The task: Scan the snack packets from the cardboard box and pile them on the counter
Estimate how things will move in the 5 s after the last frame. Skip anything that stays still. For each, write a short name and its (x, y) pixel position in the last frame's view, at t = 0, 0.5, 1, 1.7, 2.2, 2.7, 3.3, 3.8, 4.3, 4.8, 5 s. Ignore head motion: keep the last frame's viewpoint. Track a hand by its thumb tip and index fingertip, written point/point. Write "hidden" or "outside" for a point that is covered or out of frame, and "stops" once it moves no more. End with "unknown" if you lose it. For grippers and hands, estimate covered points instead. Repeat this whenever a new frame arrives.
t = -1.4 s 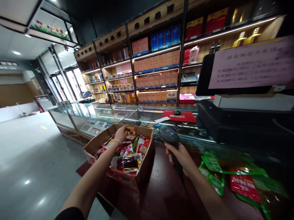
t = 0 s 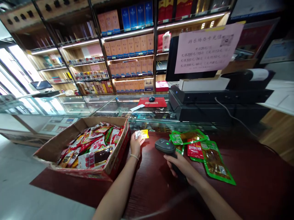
black handheld barcode scanner: (167, 151) (173, 147) (170, 145) (128, 142) (146, 138) (185, 140) (172, 145) (189, 140) (210, 138) (192, 139) (176, 139)
small yellow snack packet: (142, 134) (148, 139) stops
white and red packet of dark snack: (96, 158) (96, 158) (96, 158) (97, 158) (80, 135) (152, 132) (156, 139) (156, 137) (177, 138) (169, 145) (169, 145)
left hand: (141, 135)/(138, 132) (145, 140)/(145, 133) (138, 133)/(138, 123) (98, 158)/(99, 148) (84, 130)/(85, 126) (153, 137)/(152, 135) (154, 141)/(155, 139) (153, 141)/(151, 135) (176, 145)/(177, 140) (154, 136)/(156, 129) (131, 134)/(134, 127)
right hand: (165, 155)/(169, 158) (169, 150)/(173, 155) (165, 149)/(169, 157) (122, 147)/(128, 150) (140, 142)/(142, 142) (180, 141)/(182, 148) (168, 149)/(171, 151) (185, 141)/(186, 148) (207, 137)/(205, 147) (188, 140)/(189, 149) (170, 140)/(172, 146)

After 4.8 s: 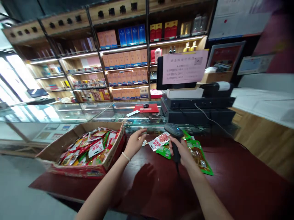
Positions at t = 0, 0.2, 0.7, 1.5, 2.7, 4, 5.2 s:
black handheld barcode scanner: (174, 136) (161, 136) (123, 135) (130, 133) (158, 145) (146, 136) (122, 133)
small orange snack packet with red edges: hidden hidden hidden (102, 126) (139, 137) (140, 141) (140, 141)
white-edged packet of dark snack: hidden hidden hidden hidden (94, 135) (94, 135) (89, 132)
left hand: (146, 135)/(147, 130) (126, 133)/(129, 127) (93, 132)/(94, 128) (102, 131)/(101, 131) (137, 140)/(136, 138) (122, 129)/(122, 124) (90, 130)/(89, 131)
right hand: (170, 136)/(172, 144) (156, 137)/(159, 142) (117, 137)/(122, 141) (125, 135)/(128, 138) (155, 148)/(157, 149) (140, 139)/(143, 140) (116, 136)/(121, 139)

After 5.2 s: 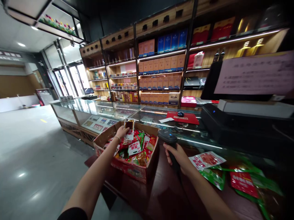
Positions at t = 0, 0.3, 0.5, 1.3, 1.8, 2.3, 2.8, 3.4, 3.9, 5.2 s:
black handheld barcode scanner: (169, 141) (187, 148) (209, 153) (224, 168) (226, 168) (253, 171) (245, 169) (185, 148) (166, 143) (203, 154)
white-edged packet of dark snack: (129, 130) (151, 123) (175, 130) (193, 156) (195, 157) (210, 160) stops
red, orange and green snack packet: hidden hidden hidden hidden hidden hidden hidden hidden (130, 138) (163, 131)
left hand: (129, 129)/(128, 130) (153, 129)/(151, 125) (173, 137)/(172, 132) (189, 158)/(186, 156) (188, 159)/(187, 156) (198, 159)/(198, 154) (198, 156)/(201, 152) (140, 133)/(141, 128) (133, 145)/(132, 138) (161, 132)/(160, 130)
right hand: (164, 144)/(166, 148) (182, 150)/(183, 152) (204, 156)/(203, 157) (220, 172)/(221, 167) (220, 171)/(224, 175) (244, 170)/(246, 174) (238, 170)/(236, 173) (180, 150)/(180, 153) (161, 145)/(162, 146) (197, 154)/(196, 156)

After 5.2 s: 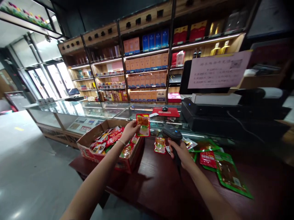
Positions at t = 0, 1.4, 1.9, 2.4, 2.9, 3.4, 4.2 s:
black handheld barcode scanner: (174, 139) (191, 149) (193, 149) (186, 141) (153, 136) (151, 137) (183, 140)
red, orange and green snack packet: (143, 125) (169, 146) stops
long red snack packet: hidden (116, 138) (116, 138) (116, 138) (116, 138) (117, 132) (157, 134)
left hand: (141, 126)/(141, 124) (168, 146)/(166, 141) (172, 152)/(167, 139) (163, 135)/(163, 129) (115, 131)/(116, 127) (115, 146)/(121, 136) (156, 134)/(158, 129)
right hand: (169, 140)/(169, 142) (187, 151)/(190, 153) (189, 151)/(192, 153) (181, 143)/(183, 149) (149, 139)/(150, 140) (146, 139)/(148, 141) (179, 141)/(180, 144)

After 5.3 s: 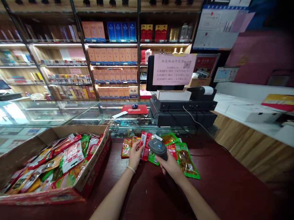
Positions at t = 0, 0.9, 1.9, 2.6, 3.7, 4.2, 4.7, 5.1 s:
black handheld barcode scanner: (159, 151) (192, 141) (134, 146) (79, 142) (127, 140) (161, 143) (154, 151) (152, 154)
long red snack packet: (146, 145) (165, 147) (159, 148) stops
small orange and clear snack packet: hidden hidden hidden hidden (86, 130) (128, 137) (129, 144) (129, 145)
left hand: (144, 146)/(143, 141) (161, 147)/(162, 140) (92, 141)/(95, 135) (46, 149)/(45, 142) (90, 128)/(91, 127) (131, 134)/(133, 133) (131, 146)/(129, 142) (132, 147)/(129, 142)
right hand: (155, 156)/(158, 152) (188, 141)/(190, 145) (129, 149)/(131, 152) (70, 148)/(78, 150) (120, 143)/(123, 146) (156, 144)/(157, 150) (151, 157)/(153, 152) (149, 159)/(152, 160)

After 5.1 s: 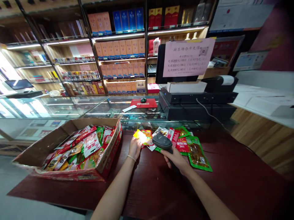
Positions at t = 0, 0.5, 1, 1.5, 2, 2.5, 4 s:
black handheld barcode scanner: (164, 145) (178, 139) (176, 139) (141, 135) (95, 135) (100, 136) (163, 145)
small orange and clear snack packet: (140, 136) (152, 137) stops
small red and white snack packet: hidden hidden hidden hidden (67, 138) (75, 135) (146, 137)
left hand: (142, 138)/(140, 134) (152, 135)/(150, 132) (150, 133)/(150, 129) (102, 124)/(104, 118) (65, 135)/(65, 131) (73, 141)/(73, 137) (143, 136)/(142, 134)
right hand: (161, 150)/(163, 151) (174, 140)/(176, 142) (172, 141)/(174, 146) (135, 139)/(138, 143) (87, 141)/(95, 141) (92, 140)/(100, 141) (160, 150)/(162, 151)

